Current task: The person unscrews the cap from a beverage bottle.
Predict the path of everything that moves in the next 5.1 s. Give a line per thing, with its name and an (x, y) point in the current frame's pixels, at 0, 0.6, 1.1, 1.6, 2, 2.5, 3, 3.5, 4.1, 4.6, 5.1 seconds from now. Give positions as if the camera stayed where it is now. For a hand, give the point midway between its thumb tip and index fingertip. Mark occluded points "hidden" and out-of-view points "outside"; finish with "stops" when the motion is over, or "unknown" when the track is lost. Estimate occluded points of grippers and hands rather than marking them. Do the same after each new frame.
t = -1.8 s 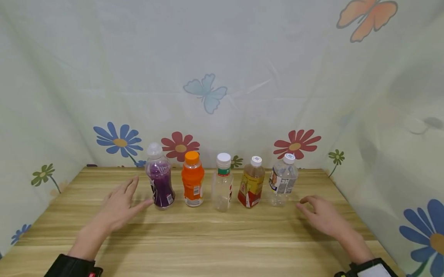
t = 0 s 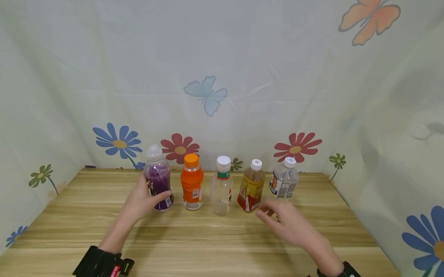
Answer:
purple-labeled plastic bottle: (159, 182) (158, 183) (159, 184) (161, 188) (164, 192) (167, 196) (176, 200) (185, 203) (195, 204) (203, 204) (205, 204)
translucent white bottle cap: (155, 152) (153, 152) (158, 157) (169, 160) (178, 166) (187, 172) (199, 178) (212, 182) (224, 185) (233, 188) (238, 190)
left hand: (165, 178) (164, 178) (165, 180) (168, 184) (171, 187) (176, 191) (184, 196) (191, 199) (201, 201) (206, 203) (210, 203)
right hand: (257, 210) (252, 212) (245, 212) (241, 213) (238, 213) (238, 212) (237, 208) (235, 201) (231, 188) (233, 184) (235, 189)

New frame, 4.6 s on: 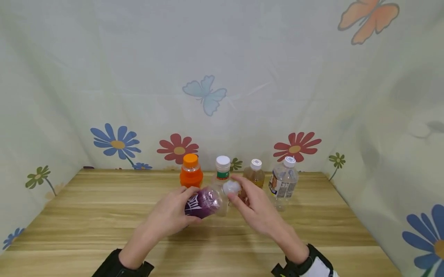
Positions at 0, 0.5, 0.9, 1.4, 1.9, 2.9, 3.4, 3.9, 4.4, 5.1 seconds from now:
purple-labeled plastic bottle: (202, 205) (205, 205) (207, 204) (208, 204) (209, 206) (209, 206) (209, 206) (211, 209) stops
translucent white bottle cap: (232, 188) (238, 190) (241, 189) (243, 189) (244, 192) (242, 195) (241, 195) (245, 194) stops
left hand: (206, 204) (210, 204) (211, 204) (213, 206) (212, 206) (209, 206) (207, 205) (212, 210) stops
right hand: (232, 184) (235, 189) (238, 188) (240, 187) (241, 187) (238, 192) (239, 192) (242, 190) (247, 198) (246, 197)

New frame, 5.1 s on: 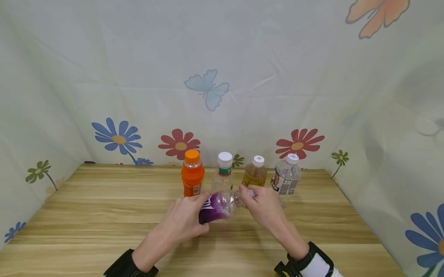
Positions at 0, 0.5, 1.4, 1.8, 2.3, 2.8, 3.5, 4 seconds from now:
right hand: (248, 193) (247, 194) (244, 192) (243, 192) (243, 188) (243, 185) (241, 186) (240, 188)

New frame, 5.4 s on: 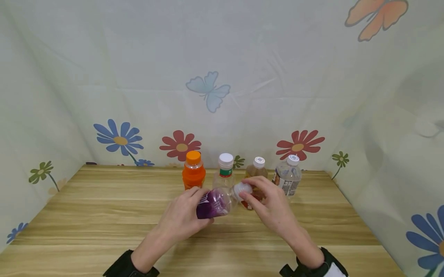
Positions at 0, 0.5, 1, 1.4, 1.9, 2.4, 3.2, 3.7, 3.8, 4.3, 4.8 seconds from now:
right hand: (244, 187) (243, 186) (243, 185) (246, 183) (246, 186) (244, 187) (244, 187) (246, 183) (249, 180) (255, 181) (246, 185)

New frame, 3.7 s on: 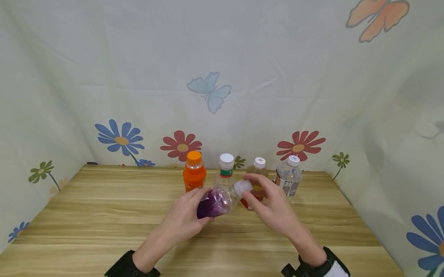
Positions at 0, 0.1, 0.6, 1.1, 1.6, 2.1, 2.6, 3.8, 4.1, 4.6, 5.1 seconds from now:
right hand: (246, 183) (248, 181) (255, 181) (246, 185) (245, 187) stops

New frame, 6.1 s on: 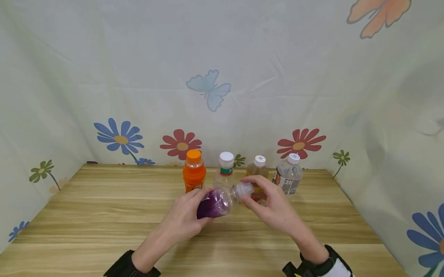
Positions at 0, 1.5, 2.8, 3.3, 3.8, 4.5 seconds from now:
purple-labeled plastic bottle: (212, 204) (210, 204) (193, 185) (179, 178) (167, 175) (163, 177)
translucent white bottle cap: (246, 189) (244, 190) (242, 196) (240, 203) (239, 210) (237, 222)
left hand: (218, 203) (215, 202) (199, 186) (184, 177) (171, 171) (167, 172)
right hand: (244, 188) (244, 189) (241, 195) (240, 201) (240, 208) (237, 220)

